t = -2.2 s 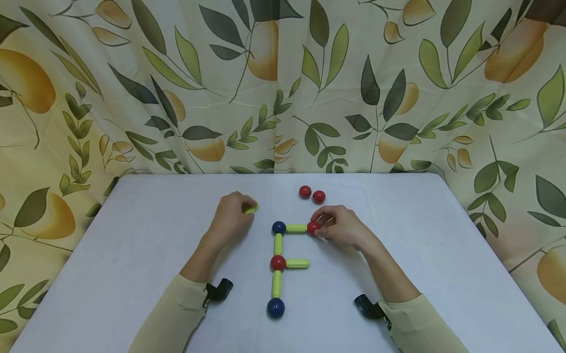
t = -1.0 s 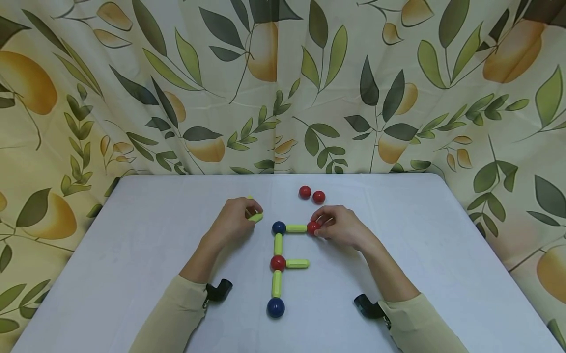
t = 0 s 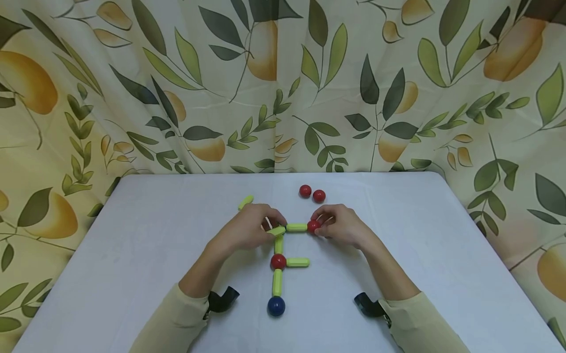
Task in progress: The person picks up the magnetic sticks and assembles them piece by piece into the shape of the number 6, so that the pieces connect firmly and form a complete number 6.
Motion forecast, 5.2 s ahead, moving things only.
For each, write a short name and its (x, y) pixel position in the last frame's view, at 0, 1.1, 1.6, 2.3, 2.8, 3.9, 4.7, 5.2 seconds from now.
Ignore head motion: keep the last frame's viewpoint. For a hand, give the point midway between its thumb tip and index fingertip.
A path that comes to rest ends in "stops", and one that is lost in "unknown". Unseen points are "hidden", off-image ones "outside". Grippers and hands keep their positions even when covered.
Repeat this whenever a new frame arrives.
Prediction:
lime green magnetic stick: (276, 231) (303, 287) (302, 298) (300, 303) stops
left hand: (291, 231) (316, 289) (316, 300) (314, 304) (316, 307) (317, 304) (293, 230) (289, 224)

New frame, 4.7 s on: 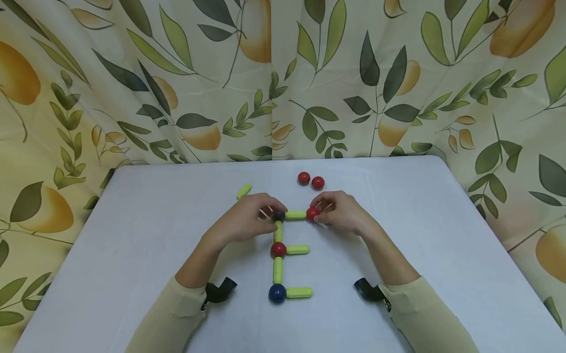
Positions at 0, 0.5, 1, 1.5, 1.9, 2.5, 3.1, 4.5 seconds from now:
red magnetic ball: (317, 182) (317, 182) (317, 182) (317, 182) (317, 182) (317, 182) (319, 185) (324, 236)
right hand: (323, 213) (322, 213) (322, 212) (323, 213) (329, 208) (331, 179) (328, 184) (333, 235)

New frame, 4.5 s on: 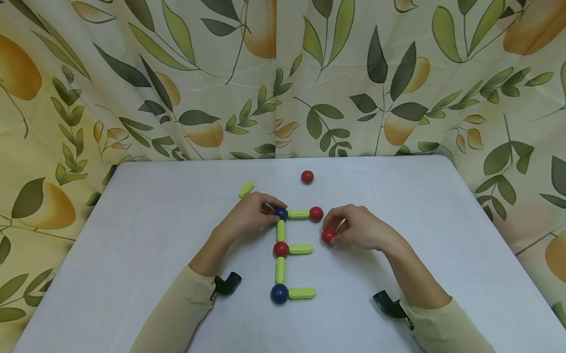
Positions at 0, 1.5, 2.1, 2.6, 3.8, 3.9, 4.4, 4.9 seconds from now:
red magnetic ball: (328, 236) (320, 248) stops
right hand: (337, 236) (328, 247) (326, 250) stops

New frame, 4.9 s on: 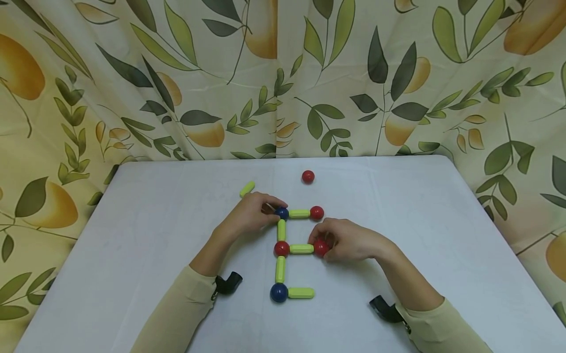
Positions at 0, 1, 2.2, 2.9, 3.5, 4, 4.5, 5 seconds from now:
red magnetic ball: (308, 176) (308, 176) (309, 176) (313, 178) (326, 188) (336, 216) (335, 248) (330, 270)
right hand: (328, 251) (330, 185) (318, 176) (323, 178) (336, 188) (345, 218) (343, 250) (339, 271)

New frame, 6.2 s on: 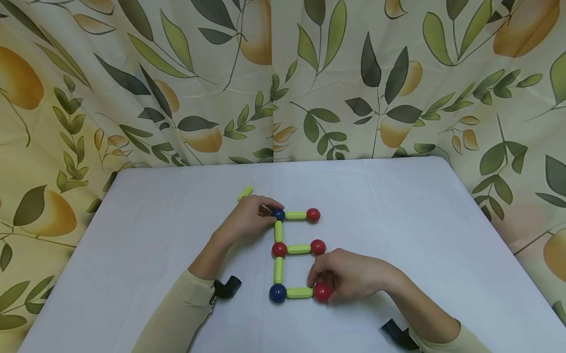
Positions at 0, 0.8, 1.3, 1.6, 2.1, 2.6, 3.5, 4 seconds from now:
right hand: (328, 295) (330, 293) (331, 292) (332, 290) (330, 238) (322, 211) stops

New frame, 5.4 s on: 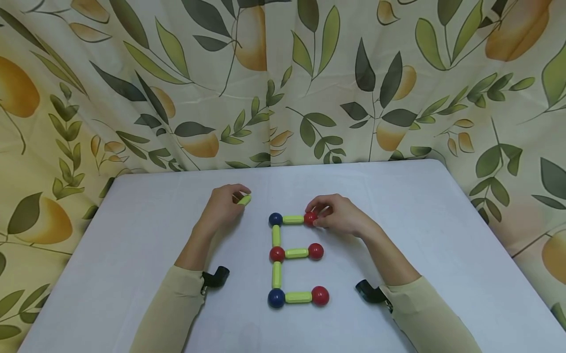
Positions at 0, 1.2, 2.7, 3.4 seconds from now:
lime green magnetic stick: (244, 200) (270, 214) (312, 265) (317, 272)
left hand: (257, 198) (282, 214) (323, 261) (326, 267)

